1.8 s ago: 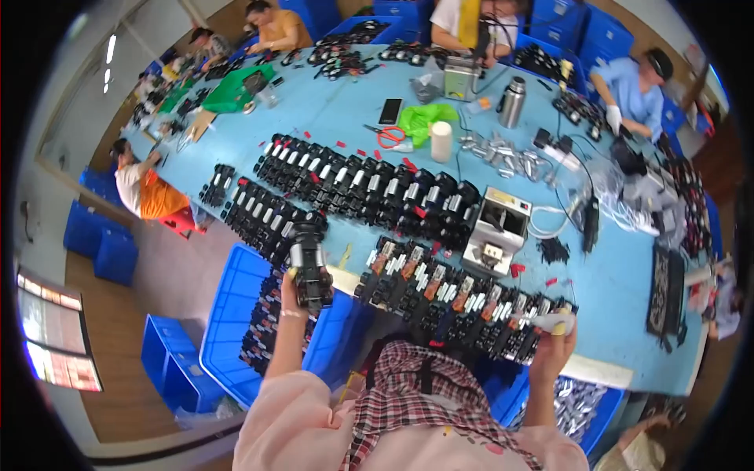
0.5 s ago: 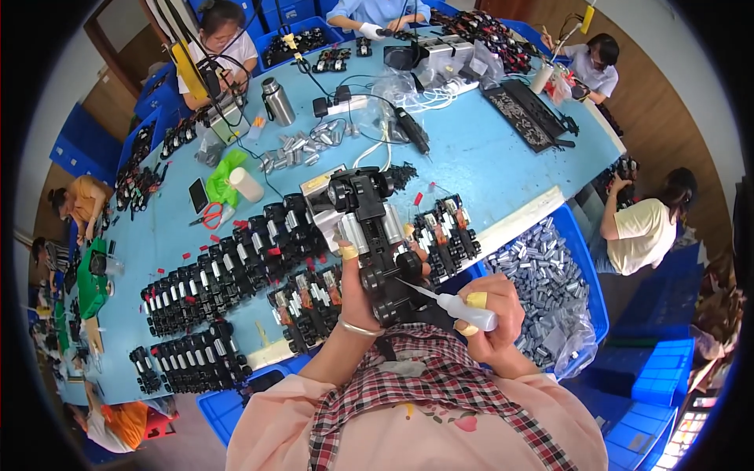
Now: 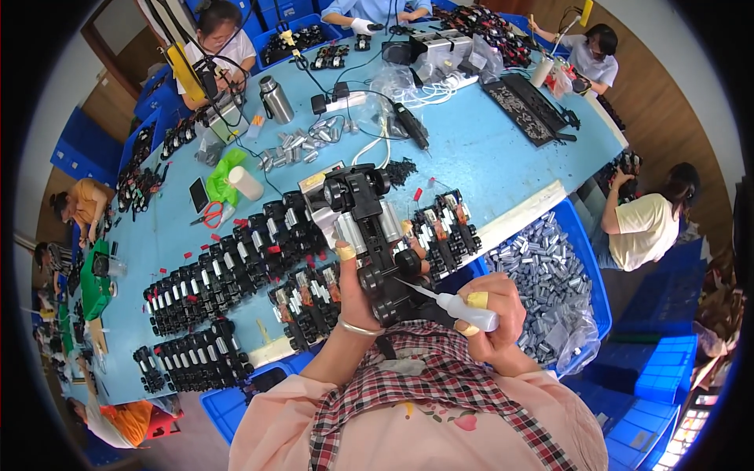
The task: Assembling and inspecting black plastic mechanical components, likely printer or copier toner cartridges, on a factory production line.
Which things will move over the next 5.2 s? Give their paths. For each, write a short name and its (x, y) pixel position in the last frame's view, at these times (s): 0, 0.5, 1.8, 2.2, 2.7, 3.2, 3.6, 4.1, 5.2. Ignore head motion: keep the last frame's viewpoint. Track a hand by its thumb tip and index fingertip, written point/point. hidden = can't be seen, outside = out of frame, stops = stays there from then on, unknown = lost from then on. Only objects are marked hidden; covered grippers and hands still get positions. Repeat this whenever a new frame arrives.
small white glue bottle: (468, 312) (482, 315) (405, 196) (377, 196) (377, 196) (377, 196) (377, 196) (377, 196) hidden
black toy truck chassis with silver tanks: (372, 241) (369, 240) (267, 264) (264, 295) (261, 295) (252, 271) (229, 303) (237, 304) (245, 341)
small black plastic pin: hidden hidden hidden hidden (400, 187) (348, 248) (298, 313) (304, 312) hidden
left hand: (335, 244)/(406, 232) (328, 258)/(409, 240) (237, 304)/(286, 247) (241, 317)/(273, 273) (239, 319)/(272, 274) (239, 306)/(286, 249) (243, 343)/(266, 264) (252, 338)/(287, 269) (248, 338)/(265, 341)
right hand: (451, 315)/(470, 298) (469, 319)/(486, 300) (400, 208)/(401, 197) (393, 202)/(390, 192) (404, 189)/(405, 187) (352, 253)/(351, 249) (313, 312)/(308, 301) (316, 310)/(313, 299) (368, 287)/(366, 283)

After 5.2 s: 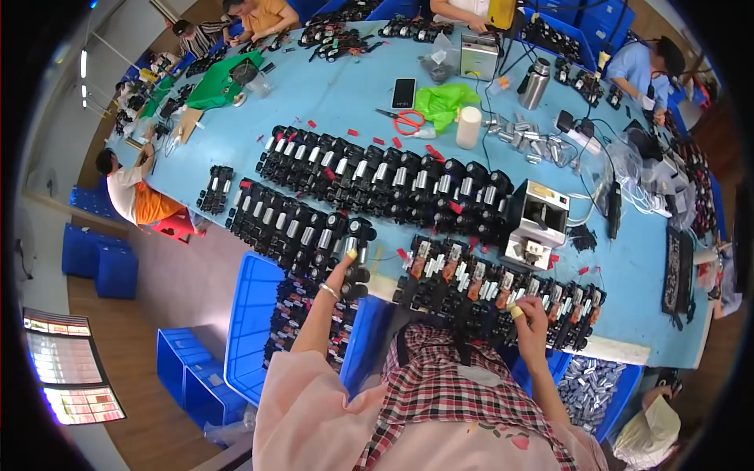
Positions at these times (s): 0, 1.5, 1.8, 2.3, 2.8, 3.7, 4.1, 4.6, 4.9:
small white glue bottle: hidden (584, 291) (617, 349) (588, 360) (593, 356) (598, 357) (610, 368) (607, 366) (600, 360)
black toy truck chassis with silver tanks: (416, 273) (547, 264) (582, 267) (558, 259) (561, 255) (567, 253) (588, 256) (613, 264) (635, 299)
left hand: (352, 251)/(363, 264) (465, 223)/(504, 216) (528, 221)/(566, 243) (500, 224)/(549, 232) (501, 221)/(551, 231) (509, 225)/(552, 227) (530, 262)/(565, 222) (559, 287)/(578, 221) (539, 280)/(570, 215)
right hand: (515, 313)/(515, 308) (580, 304)/(597, 287) (617, 358)/(628, 340) (572, 363)/(597, 350) (572, 352)/(604, 348) (575, 352)/(605, 347) (588, 367)/(613, 361) (580, 363)/(604, 355) (578, 360)/(594, 346)

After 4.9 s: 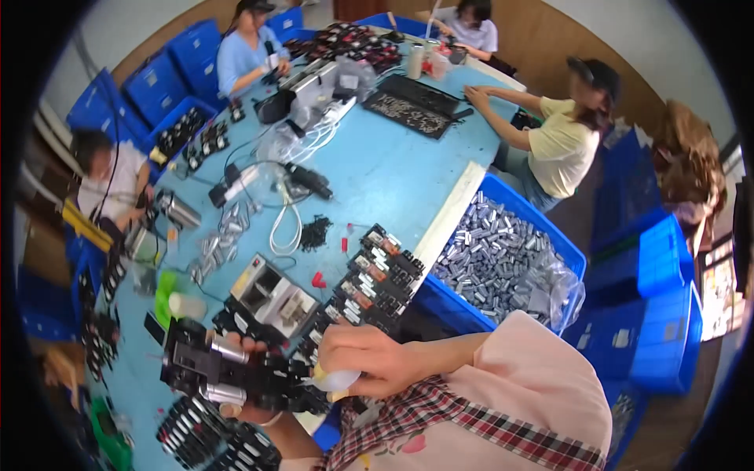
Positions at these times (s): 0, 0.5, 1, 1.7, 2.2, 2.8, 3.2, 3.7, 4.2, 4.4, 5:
small white glue bottle: (336, 379) (395, 230) (398, 161) (395, 188) (323, 247) (320, 258) stops
black toy truck chassis with silver tanks: (236, 374) (231, 367) (223, 350) (183, 401) (201, 418) (205, 400) (216, 427) (228, 413) (207, 411) (203, 402) (197, 404)
small black plastic pin: hidden hidden hidden hidden hidden hidden (326, 221) (348, 215) (265, 358) (264, 356) (275, 391)
left hand: (234, 410)/(214, 333) (215, 398)/(212, 342) (195, 374)/(206, 318) (181, 442)/(162, 380) (188, 436)/(182, 394) (189, 413)/(178, 361) (216, 463)/(197, 415) (232, 428)/(243, 387) (218, 422)/(222, 370) (216, 422)/(216, 364) (219, 426)/(211, 362)
right hand: (338, 386)/(329, 369) (395, 245)/(395, 231) (384, 168)/(389, 160) (394, 197)/(395, 183) (333, 258)/(322, 252) (323, 218)/(323, 216) (328, 218)/(325, 216) (346, 218)/(342, 212) (274, 354)/(265, 349) (272, 351)/(264, 347) (287, 386)/(282, 380)

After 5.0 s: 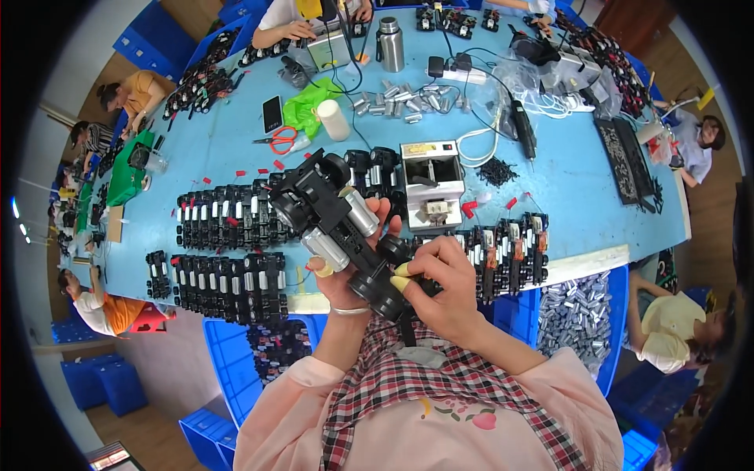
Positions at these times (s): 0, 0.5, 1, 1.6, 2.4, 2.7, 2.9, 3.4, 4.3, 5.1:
small white glue bottle: (482, 195) (482, 195) (482, 195) (482, 195) hidden hidden hidden hidden (481, 216) (457, 312)
black toy truck chassis with silver tanks: (344, 235) (350, 235) (369, 231) (380, 236) (177, 299) (167, 282) (174, 273) stops
black toy truck chassis with silver tanks: (371, 270) (371, 270) (371, 270) (371, 270) (371, 270) (371, 270) (371, 270) (371, 270) (315, 282) (349, 243)
left hand: (307, 265)/(351, 195) (332, 261)/(355, 197) (348, 275)/(365, 194) (350, 266)/(382, 194) (178, 297)/(176, 296) (168, 275)/(164, 277) (176, 273)/(174, 273) (228, 275)/(230, 259) (284, 278)/(303, 252) (316, 216)/(372, 192)
right hand: (406, 281)/(413, 273) (406, 274)/(417, 271) (414, 276)/(425, 273) (457, 276)/(446, 266) (433, 209)/(430, 210) (405, 242)/(405, 236) (399, 256)/(398, 248) (422, 292)/(423, 289) (478, 228)/(483, 204) (445, 308)/(464, 293)

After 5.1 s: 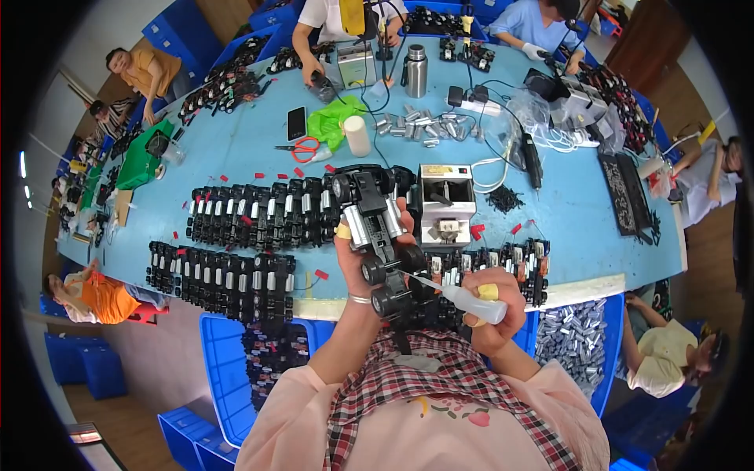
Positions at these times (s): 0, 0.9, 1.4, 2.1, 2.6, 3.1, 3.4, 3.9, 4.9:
small white glue bottle: (475, 304) (479, 309) (483, 315) (485, 329) (498, 307) (503, 214) (484, 211) stops
black toy truck chassis with silver tanks: (378, 239) (381, 240) (382, 240) (379, 244) (383, 240) (325, 260) (331, 278) (335, 272) (359, 270)
small black plastic pin: hidden hidden hidden hidden hidden hidden hidden (496, 209) (416, 262)
left hand: (345, 215)/(398, 199) (345, 218)/(395, 199) (346, 220)/(400, 200) (351, 265)/(395, 192) (359, 262)/(402, 191) (294, 256)/(329, 229) (306, 272)/(337, 250) (309, 264)/(343, 246) (317, 268)/(367, 236)
right hand: (460, 306)/(480, 289) (461, 313)/(484, 296) (463, 318)/(486, 299) (468, 341)/(486, 314) (484, 319)/(501, 295) (494, 224)/(501, 212) (491, 226)/(492, 214) (499, 216)/(501, 212) (418, 269)/(421, 260)

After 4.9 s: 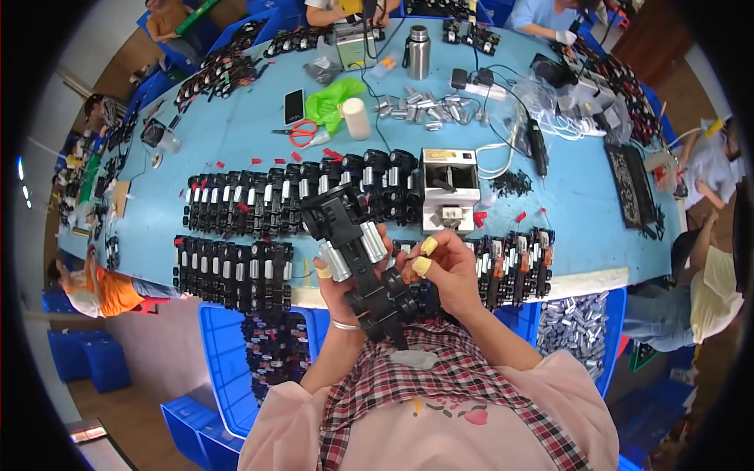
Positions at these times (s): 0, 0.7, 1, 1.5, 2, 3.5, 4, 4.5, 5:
small white glue bottle: (487, 198) (487, 198) (487, 198) (487, 198) (487, 198) (487, 198) (487, 198) (505, 212) (440, 273)
black toy truck chassis with silver tanks: (357, 261) (341, 267) (335, 263) (331, 265) (326, 267) (305, 270) (294, 277) stops
black toy truck chassis with silver tanks: (403, 275) (403, 275) (403, 275) (403, 275) (403, 275) (403, 275) (403, 275) (315, 293) (292, 252)
small black plastic pin: (417, 254) (399, 290) (380, 298) hidden hidden hidden hidden hidden hidden
left hand: (313, 261)/(366, 225) (305, 268)/(351, 225) (308, 277)/(345, 224) unknown
right hand: (419, 262)/(423, 251) (412, 283)/(414, 276) (395, 301)/(396, 292) (392, 302)/(394, 292) (392, 296)/(395, 288) (451, 294)/(450, 290) (502, 235)/(510, 222) (501, 224)/(504, 206) (439, 279)/(445, 256)

